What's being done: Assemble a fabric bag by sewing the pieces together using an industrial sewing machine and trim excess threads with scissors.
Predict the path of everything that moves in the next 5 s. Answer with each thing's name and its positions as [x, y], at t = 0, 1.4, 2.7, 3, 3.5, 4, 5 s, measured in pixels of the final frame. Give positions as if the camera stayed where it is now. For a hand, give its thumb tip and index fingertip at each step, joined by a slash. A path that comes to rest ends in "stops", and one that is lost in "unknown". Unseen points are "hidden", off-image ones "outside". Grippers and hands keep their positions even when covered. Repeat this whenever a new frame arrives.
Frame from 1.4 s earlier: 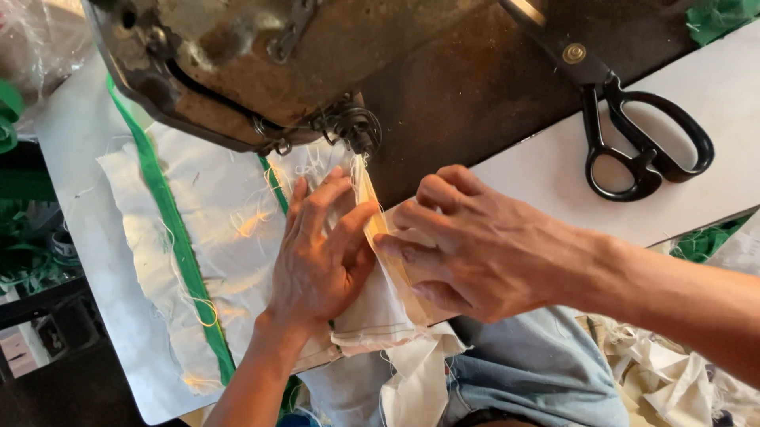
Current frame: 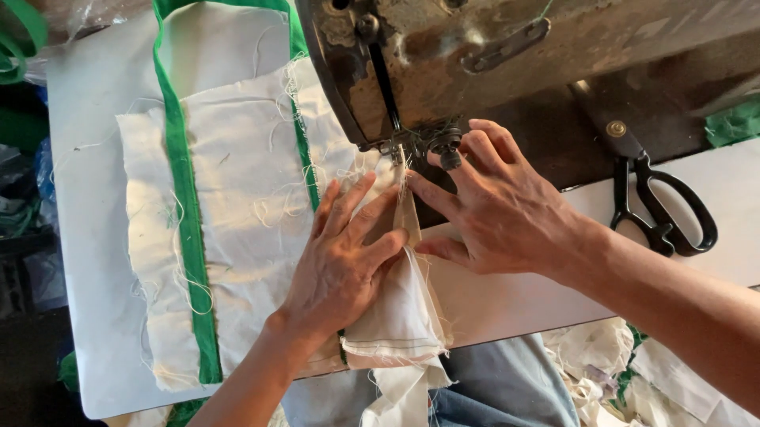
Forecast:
cream fabric bag with green handles: [279, 231] [297, 230] [282, 234] [279, 242] [277, 244] [273, 238] [297, 256]
left hand: [401, 244]/[399, 242] [432, 317]/[403, 197] [428, 325]/[402, 201] [426, 324]/[400, 200] [429, 317]/[400, 205] [426, 316]/[398, 204] [413, 342]/[405, 340]
right hand: [410, 250]/[408, 176] [468, 359]/[453, 325] [423, 231]/[411, 169] [429, 233]/[439, 167] unknown

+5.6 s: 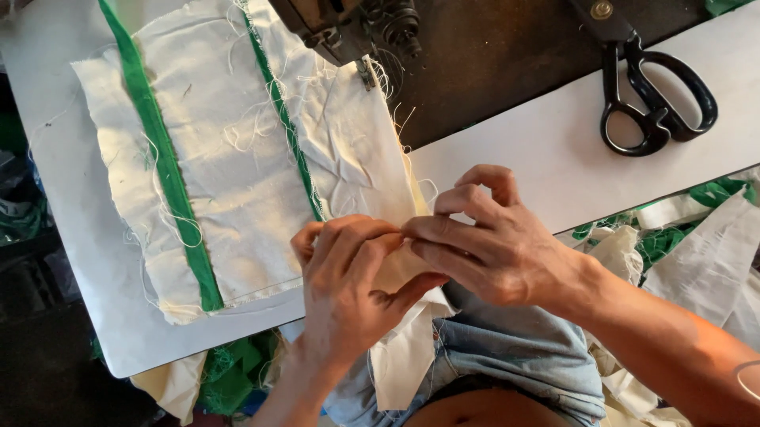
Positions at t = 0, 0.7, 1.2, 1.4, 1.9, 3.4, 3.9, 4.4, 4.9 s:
cream fabric bag with green handles: [249, 166] [258, 163] [259, 165] [260, 159] [251, 157] [254, 159] [261, 183] [268, 184] [269, 182]
left hand: [446, 270]/[403, 244] [412, 238]/[411, 244] [393, 236]/[390, 246] [357, 233]/[345, 249] [406, 234]/[398, 261] [389, 252]/[406, 207] [419, 282]/[412, 226] [399, 245]/[413, 235] [396, 244]/[411, 229]
right hand: [421, 242]/[419, 237] [430, 225]/[432, 223] [429, 222]/[423, 223] [426, 192]/[435, 168] [400, 228]/[407, 227] [431, 211]/[421, 228] [438, 221]/[425, 221] [432, 318]/[453, 323] [443, 335]/[469, 339]

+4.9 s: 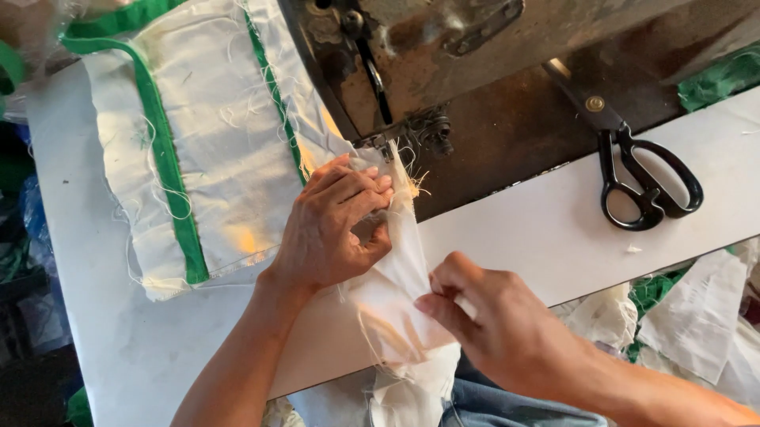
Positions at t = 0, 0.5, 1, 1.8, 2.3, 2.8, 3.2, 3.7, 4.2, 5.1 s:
cream fabric bag with green handles: [255, 148] [260, 148] [251, 142] [246, 142] [248, 137] [247, 141] [247, 138] [248, 138] [247, 130] [246, 139]
left hand: [376, 217]/[389, 201] [377, 209]/[393, 201] [372, 204]/[390, 198] [365, 199]/[384, 199] [363, 198]/[378, 208] [360, 194]/[375, 206] [359, 192]/[374, 203] [383, 211]/[394, 192] [397, 241]/[397, 197] [379, 240]/[393, 204]
right hand: [420, 301]/[446, 304] [438, 256]/[425, 260] [417, 236]/[421, 220] [418, 244]/[410, 193] [428, 274]/[410, 197] [421, 264]/[403, 197] [420, 269]/[404, 199] [424, 277]/[412, 213] [422, 272]/[412, 222] [422, 294]/[407, 221]

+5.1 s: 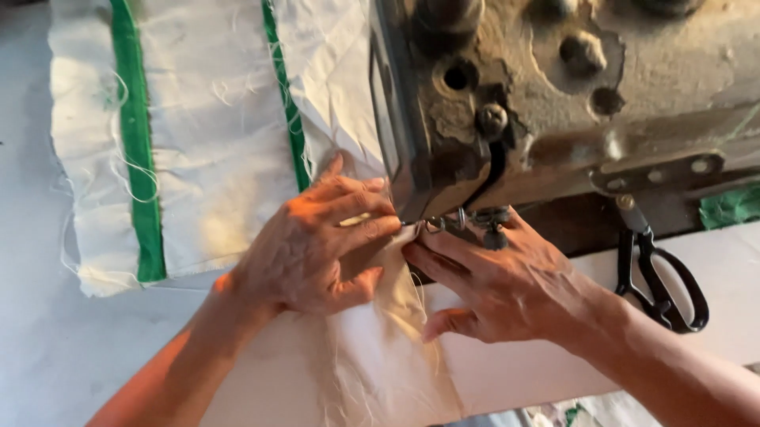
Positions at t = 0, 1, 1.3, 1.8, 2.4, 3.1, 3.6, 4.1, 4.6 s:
cream fabric bag with green handles: [243, 130] [242, 98] [217, 53] [211, 61] [213, 178] [311, 305] [292, 310] [291, 298] [294, 286]
left hand: [377, 266]/[399, 228] [366, 223]/[372, 193] [277, 107]/[281, 72] [211, 92]/[206, 54] [187, 243]/[134, 207] [302, 136]/[293, 143] [256, 121]/[276, 127] [283, 134]/[330, 124] [319, 119]/[333, 127]
right hand: [417, 332]/[409, 248] [458, 276]/[473, 214] unknown

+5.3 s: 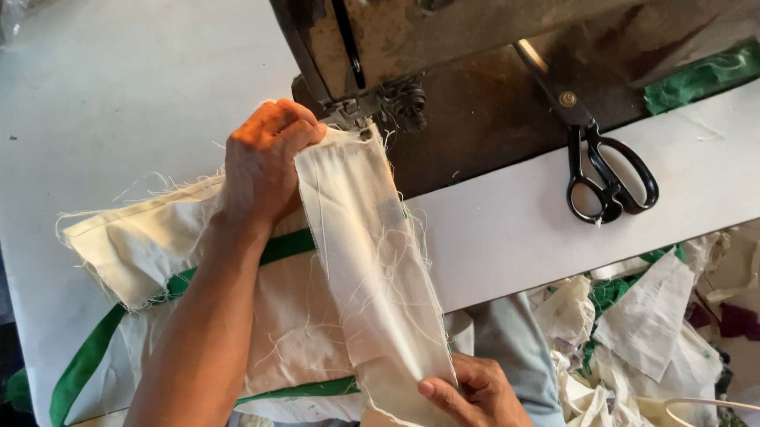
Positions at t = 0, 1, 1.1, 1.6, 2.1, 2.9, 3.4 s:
cream fabric bag with green handles: [291, 302] [323, 338] [317, 340] [302, 325] [293, 295] [320, 304] [336, 304]
left hand: [307, 128]/[315, 144] [367, 378]/[355, 323] [344, 361]/[329, 287] [343, 389]/[329, 263] [469, 401]/[442, 382] [465, 380]/[429, 384] [446, 409]/[435, 402]
right hand: [423, 381]/[454, 399] outside [407, 403]/[423, 353] outside [448, 338]/[440, 313] [450, 413]/[439, 383] [440, 413]/[459, 396]

